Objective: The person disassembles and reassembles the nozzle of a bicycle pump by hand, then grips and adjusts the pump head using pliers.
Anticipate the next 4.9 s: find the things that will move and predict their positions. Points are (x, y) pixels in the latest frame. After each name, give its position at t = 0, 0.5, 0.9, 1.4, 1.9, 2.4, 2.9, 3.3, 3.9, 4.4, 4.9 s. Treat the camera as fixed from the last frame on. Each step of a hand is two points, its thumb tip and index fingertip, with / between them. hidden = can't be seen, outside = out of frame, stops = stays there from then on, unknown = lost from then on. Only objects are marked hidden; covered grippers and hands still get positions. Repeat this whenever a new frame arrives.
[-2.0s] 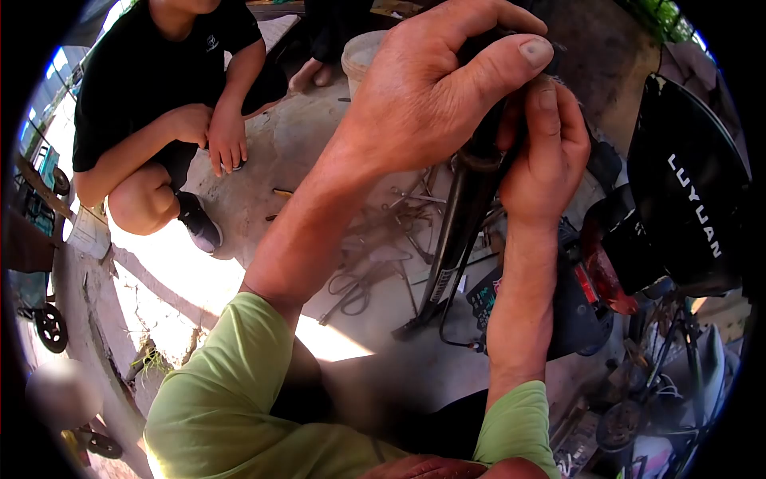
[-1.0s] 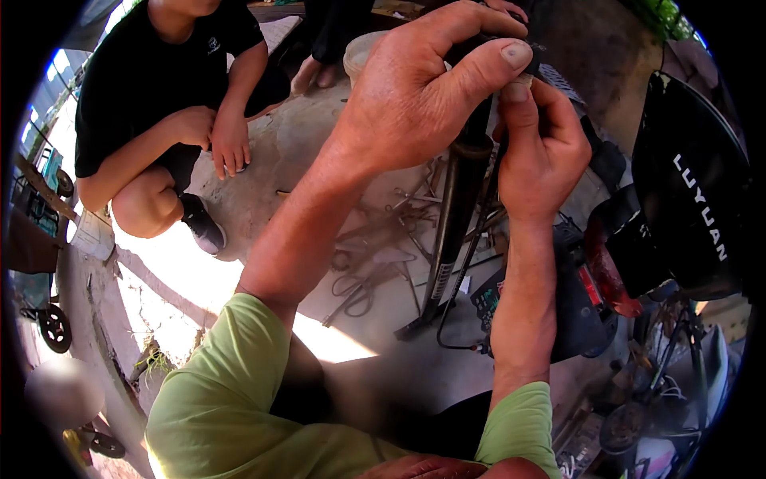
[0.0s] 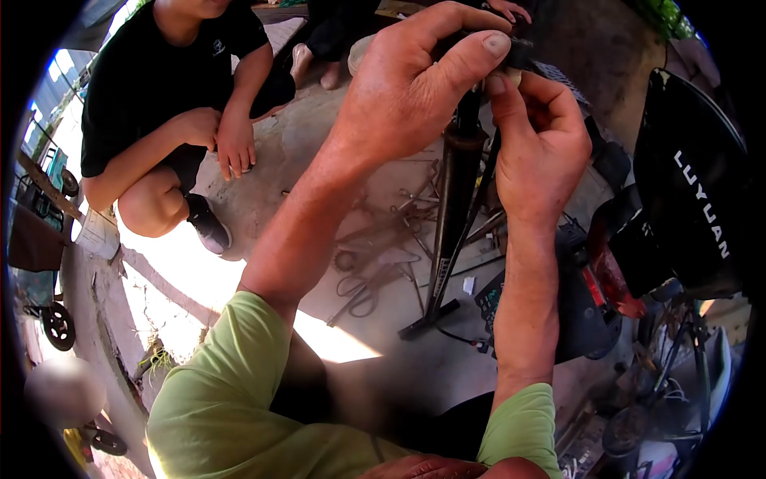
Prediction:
left hand: (492, 39)/(499, 30) (492, 39)/(497, 24) (495, 37)/(492, 23) (499, 36)/(492, 29) (484, 50)/(493, 34) (484, 53)/(491, 36) (489, 49)/(491, 33) (486, 35)/(485, 26) (491, 48)/(491, 37) (496, 49)/(496, 27) (491, 76)/(499, 26)
right hand: (491, 76)/(506, 81) (514, 78)/(502, 69) (497, 83)/(516, 74) (511, 85)/(500, 70) (499, 85)/(502, 79) (506, 85)/(498, 79) (514, 83)/(490, 74) (486, 95)/(493, 80) (493, 85)/(493, 85) (507, 94)/(496, 86) (496, 75)/(502, 76)

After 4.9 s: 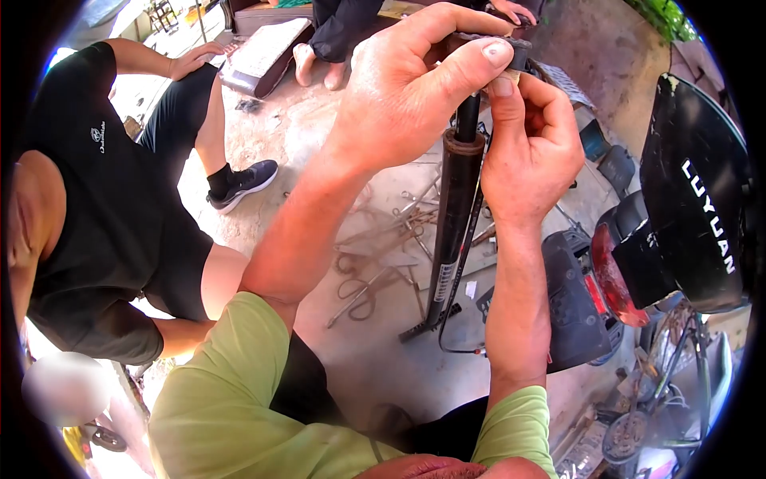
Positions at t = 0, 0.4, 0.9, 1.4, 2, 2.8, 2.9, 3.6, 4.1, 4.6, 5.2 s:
black bicycle pump with hose: (457, 187) (453, 183) (427, 179) (454, 150) (463, 166) (464, 168) (474, 173) (466, 192) (559, 151) (547, 37) (591, 30)
left hand: (491, 79)/(499, 27) (473, 50)/(491, 32) (404, 40)/(448, 28) (448, 49)/(454, 40) (474, 57)/(476, 66) (491, 72)/(485, 68) (505, 80)/(499, 74) (535, 189)/(530, 160) (508, 250)/(532, 209) (545, 46)/(552, 46) outside
right hand: (496, 77)/(503, 79) (500, 80)/(486, 76) (436, 149)/(404, 164) (427, 120)/(451, 118) (517, 100)/(537, 87) (463, 183)/(509, 160) (485, 142)/(521, 129) (509, 33)/(533, 60) unknown

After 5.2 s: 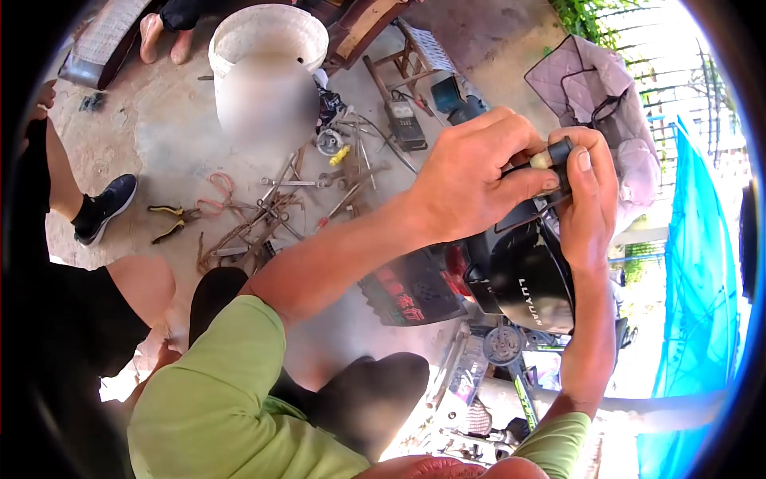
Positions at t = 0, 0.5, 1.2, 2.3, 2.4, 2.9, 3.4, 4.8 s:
black bicycle pump with hose: (503, 225) (494, 227) (437, 233) (506, 228) (507, 232) (506, 234) (506, 236) (520, 229)
left hand: (544, 179)/(533, 155) (544, 181)/(533, 162) (538, 187)/(531, 170) stops
right hand: (578, 145)/(553, 142) (580, 148)/(559, 140) (581, 155)/(558, 146) (581, 156)/(555, 147) (581, 157)/(556, 147) (584, 159)/(555, 148) stops

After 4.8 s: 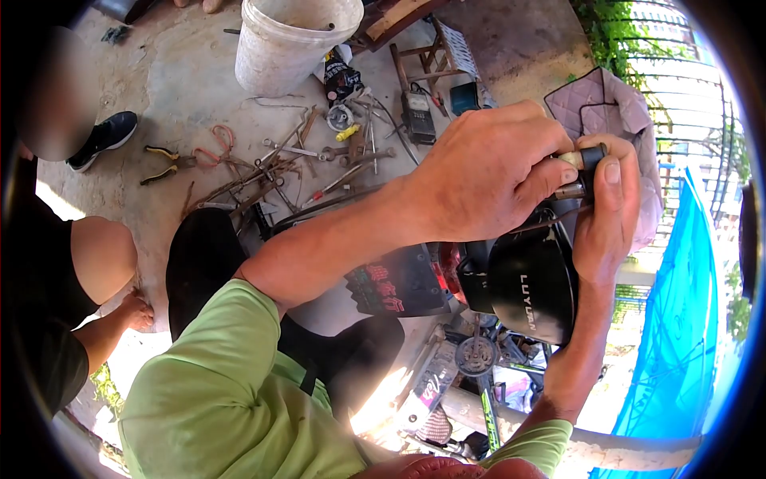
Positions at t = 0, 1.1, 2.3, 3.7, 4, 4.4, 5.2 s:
black bicycle pump with hose: (539, 213) (548, 216) (550, 215) (556, 217) (551, 217) (544, 215) (557, 216)
left hand: (559, 172)/(557, 154) (559, 180)/(554, 154) (565, 183)/(560, 163) (569, 180)/(559, 157) (561, 186)/(551, 159) (563, 191)/(560, 167) (567, 182)/(566, 157)
right hand: (613, 156)/(583, 141) (613, 163)/(583, 142) (614, 169)/(585, 144) (611, 170)/(584, 150) (609, 167)/(583, 148) (613, 172)/(585, 150) (614, 173)/(585, 150)

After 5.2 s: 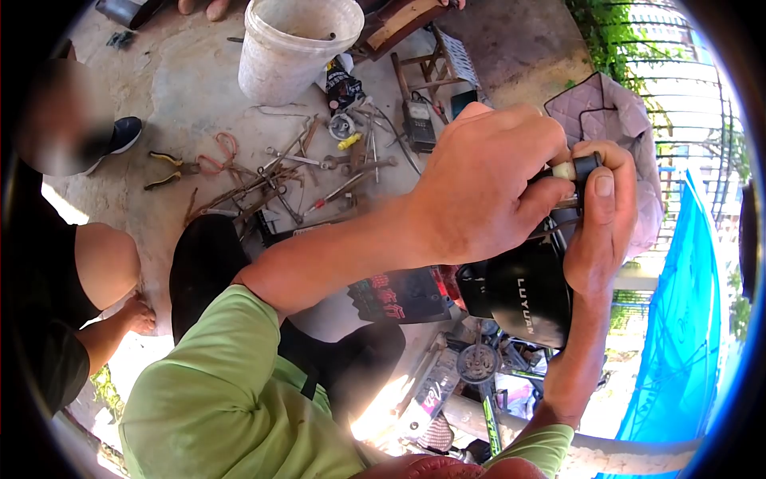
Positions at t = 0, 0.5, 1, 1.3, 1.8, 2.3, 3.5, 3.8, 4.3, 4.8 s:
black bicycle pump with hose: (551, 218) (540, 218) (543, 221) (556, 221) (560, 219) (556, 218) (524, 226) (553, 224) (554, 227) (453, 234)
left hand: (560, 184)/(557, 160) (555, 191)/(556, 165) (551, 192)/(554, 165) (560, 182)/(561, 156) (559, 178)/(561, 153) (556, 185)/(555, 163) (552, 193)/(553, 165) (557, 184)/(552, 159) (560, 191)/(551, 167) (554, 193)/(545, 177)

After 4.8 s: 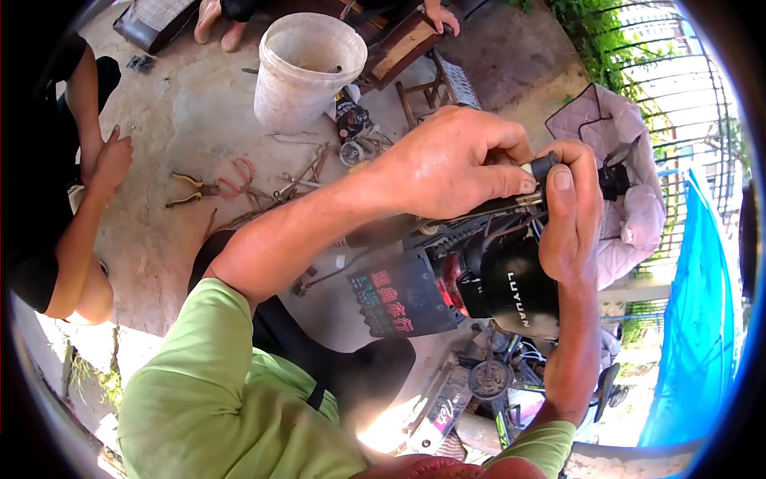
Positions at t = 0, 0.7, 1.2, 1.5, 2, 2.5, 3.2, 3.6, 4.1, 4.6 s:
black bicycle pump with hose: (437, 225) (421, 226) (427, 246) (401, 242) (493, 236) (397, 246) (405, 213) (384, 211) (354, 219) (333, 261)
left hand: (520, 184)/(512, 173) (521, 193)/(511, 175) (519, 195)/(513, 170) (532, 222)/(501, 196) (512, 208)/(497, 185) (507, 221)/(495, 198) (505, 135)/(490, 122) (480, 115)/(466, 105) (436, 107)/(431, 106) (327, 188)/(318, 197)
right hand: (559, 166)/(547, 157) (559, 172)/(545, 161) (564, 168)/(551, 147) (569, 201)/(548, 153) (558, 179)/(542, 158) (552, 213)/(543, 174) (570, 184)/(595, 148) (470, 274)/(511, 232) (306, 237)/(315, 224) (341, 281)/(330, 262)

